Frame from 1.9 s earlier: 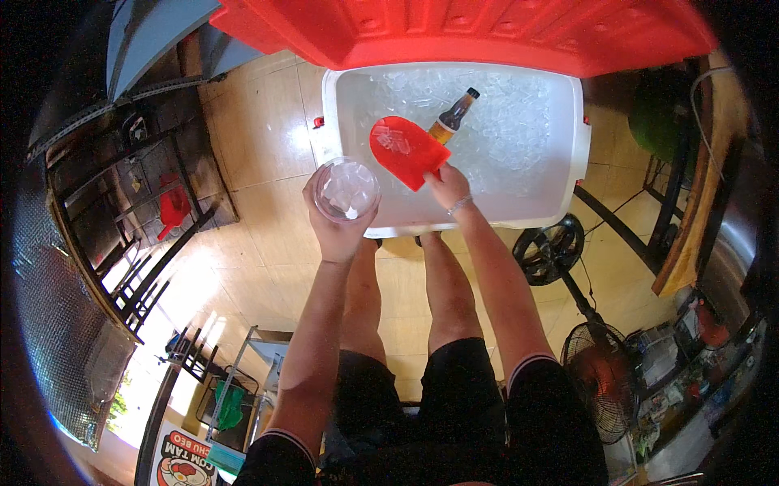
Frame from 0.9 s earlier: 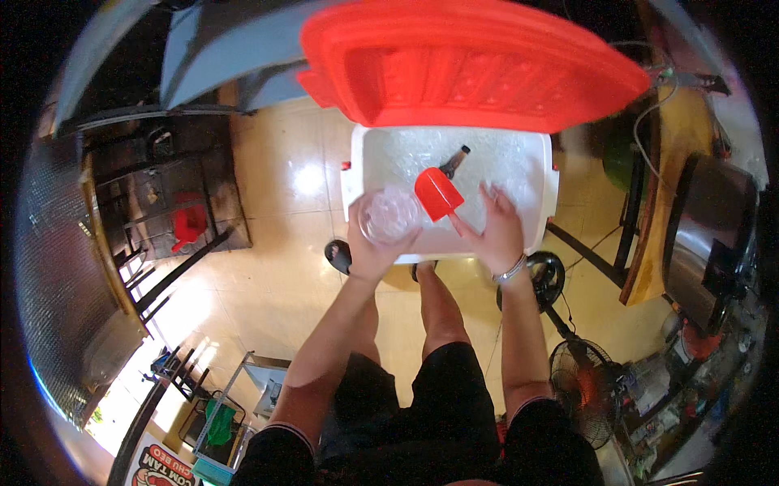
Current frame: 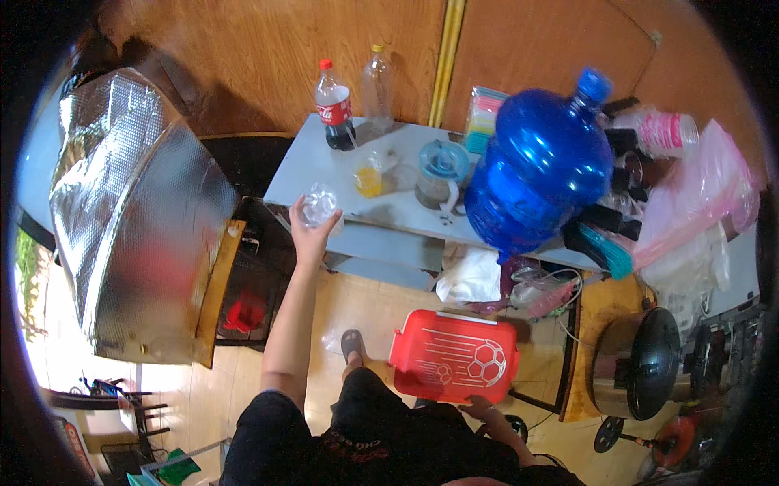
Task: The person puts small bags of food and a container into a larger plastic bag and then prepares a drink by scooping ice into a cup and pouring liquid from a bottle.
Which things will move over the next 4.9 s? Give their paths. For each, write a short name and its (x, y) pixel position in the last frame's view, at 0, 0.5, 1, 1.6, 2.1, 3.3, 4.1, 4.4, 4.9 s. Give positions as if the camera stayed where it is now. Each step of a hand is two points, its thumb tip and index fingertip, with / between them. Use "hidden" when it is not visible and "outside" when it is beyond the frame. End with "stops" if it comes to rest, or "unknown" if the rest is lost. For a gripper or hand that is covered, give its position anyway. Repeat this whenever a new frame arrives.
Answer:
clear plastic cup: (319, 207) (322, 174) stops
Coca-Cola bottle: (335, 109) (335, 109) (310, 105) (359, 311) (368, 343) (310, 278) (264, 205) (261, 204) (265, 197)
red bottle cap: (325, 63) (325, 63) (298, 64) (377, 280) hidden (385, 275) hidden hidden hidden
left hand: (341, 213)/(305, 197) (303, 164)/(297, 156) (324, 118)/(304, 100) (344, 344)/(352, 285) (351, 381)/(365, 322) (304, 314)/(305, 260) (270, 229)/(249, 206) (265, 228)/(243, 204) (266, 223)/(245, 193)
right hand: (456, 410)/(464, 399) (426, 387)/(439, 387) (420, 347)/(437, 338) (392, 276)/(404, 270) (419, 314)/(432, 320) (423, 298)/(397, 284) (460, 384)/(464, 379) (461, 399)/(458, 400) (468, 401)/(461, 402)

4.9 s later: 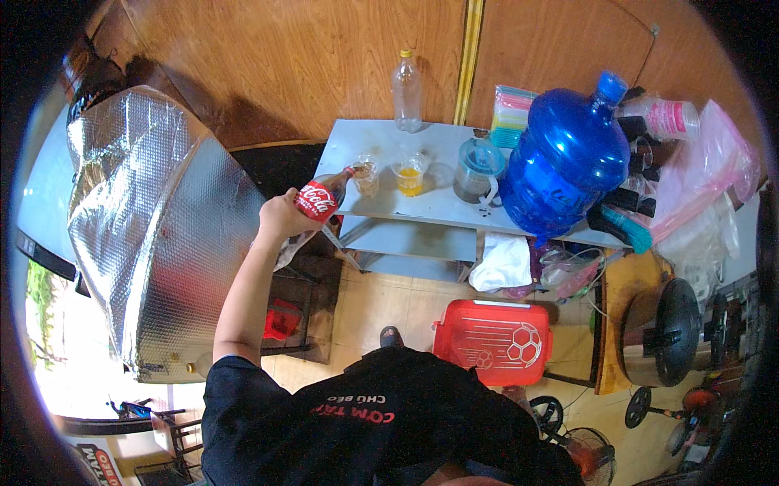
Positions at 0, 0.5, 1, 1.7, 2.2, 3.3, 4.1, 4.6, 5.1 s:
Coca-Cola bottle: (316, 202) (315, 202) (316, 201) (315, 200) (328, 221) (423, 337) (342, 106) (362, 109) (363, 112)
red bottle cap: hidden hidden hidden hidden hidden (501, 295) (366, 51) (355, 72) (355, 72)
left hand: (320, 228)/(292, 200) (319, 228)/(292, 196) (318, 229)/(291, 195) (317, 227)/(289, 192) (340, 241)/(313, 217) (389, 361)/(427, 323) (353, 138)/(329, 99) (370, 125)/(363, 110) (302, 248)/(303, 269)
right hand: (512, 382)/(505, 383) (512, 378)/(504, 382) (513, 379)/(505, 382) (507, 376)/(501, 378) (504, 338)/(505, 335) (518, 309)/(513, 286) (390, 80)/(413, 93) (577, 279)/(582, 275) (641, 191)/(642, 193)

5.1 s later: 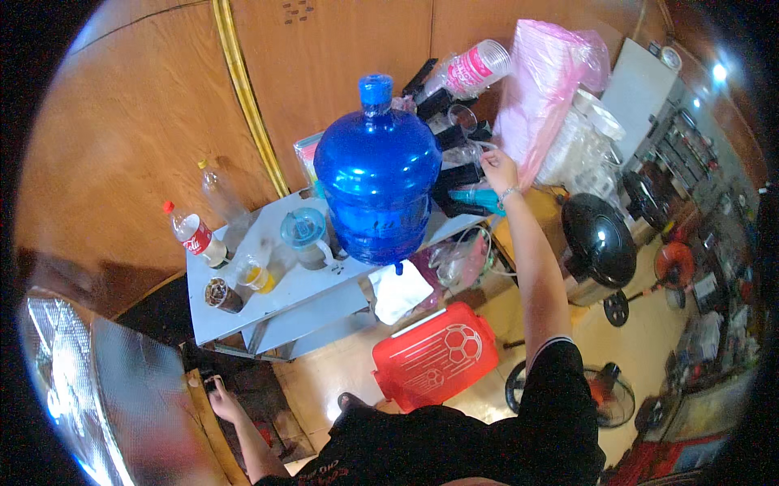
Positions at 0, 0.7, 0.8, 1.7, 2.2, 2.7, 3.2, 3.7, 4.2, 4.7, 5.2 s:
clear plastic cup lid: (480, 154) (459, 153) (449, 157) (238, 347) (219, 292) (221, 294) (219, 293) stops
small clear plastic bag: hidden hidden hidden hidden hidden hidden hidden hidden hidden (421, 262) (438, 263)
left hand: (215, 381)/(227, 397) (327, 463)/(326, 469) (327, 466)/(325, 472) (222, 337)/(231, 330) (213, 309)/(223, 305) (216, 300)/(224, 306) (215, 303)/(224, 305) (221, 324)/(226, 323) (436, 298)/(438, 296) (439, 265)/(438, 261) (444, 270)/(439, 270)
right hand: (480, 158)/(482, 158) (464, 152)/(470, 145) (457, 154)/(462, 147) (243, 359)/(229, 336) (217, 298)/(209, 286) (219, 300)/(210, 290) (218, 298)/(209, 285) (242, 325)/(236, 310) (501, 443)/(502, 445) outside outside

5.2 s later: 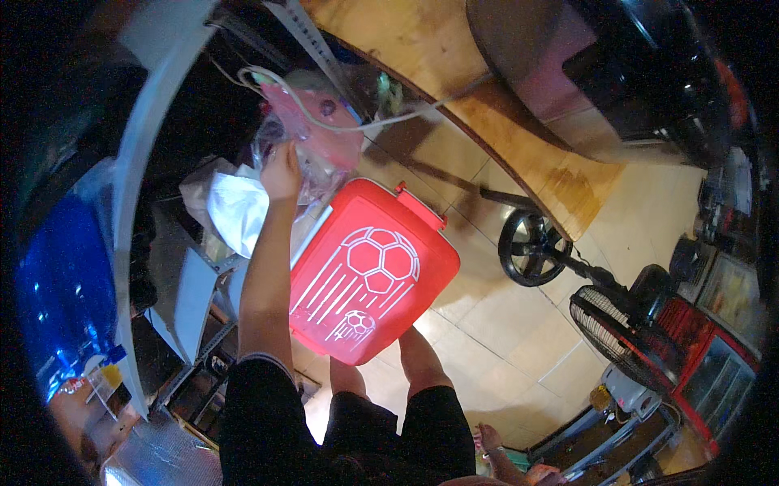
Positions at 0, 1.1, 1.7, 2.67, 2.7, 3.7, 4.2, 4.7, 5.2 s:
clear plastic cup: (111, 396) (111, 396) (111, 396) (111, 396) (111, 396) (111, 418) (125, 468) (109, 450) (117, 410)
clear plastic cup lid: (104, 405) (104, 405) (104, 405) (104, 405) (104, 405) (105, 409) (124, 462) (108, 443) (116, 403)
small clear plastic bag: (278, 140) (143, 483) outside outside outside (161, 476) (136, 473) (114, 451) (123, 410)
left hand: (292, 149)/(289, 150) (147, 469)/(148, 460) outside/(165, 479) outside outside (147, 470)/(152, 469) (131, 474)/(127, 470) (112, 446)/(110, 449) (120, 404)/(110, 395)

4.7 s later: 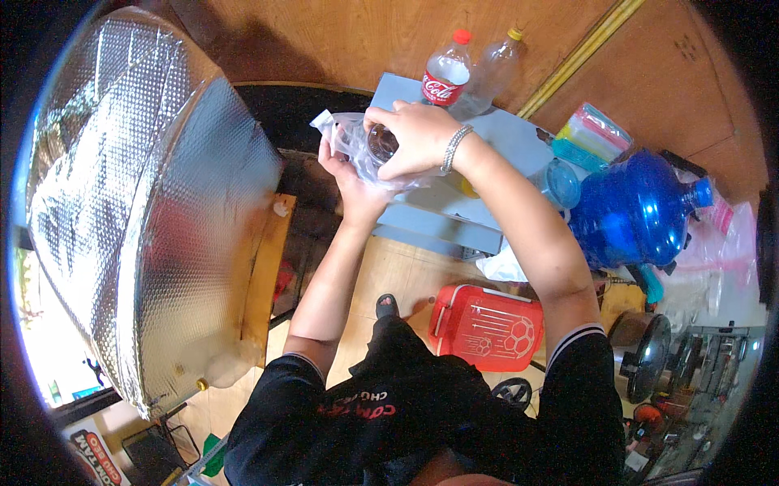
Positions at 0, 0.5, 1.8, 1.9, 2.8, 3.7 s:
clear plastic cup: (382, 146) (395, 161) (407, 162) stops
clear plastic cup lid: (383, 141) (396, 158) (406, 157) stops
small clear plastic bag: (359, 148) (390, 171) (398, 160) (397, 160) (408, 165) (405, 173)
teal wrapped straw: hidden hidden (655, 280) (649, 275) (676, 270) (426, 162)
left hand: (416, 173)/(345, 129) (416, 177)/(401, 147) (365, 128)/(366, 125) (365, 130)/(367, 128) (365, 133)/(380, 135) (375, 144)/(383, 154)
right hand: (388, 173)/(375, 130) (398, 182)/(391, 148) (665, 280)/(669, 280) (657, 280)/(662, 279) (698, 323)/(694, 314) (435, 158)/(440, 161)

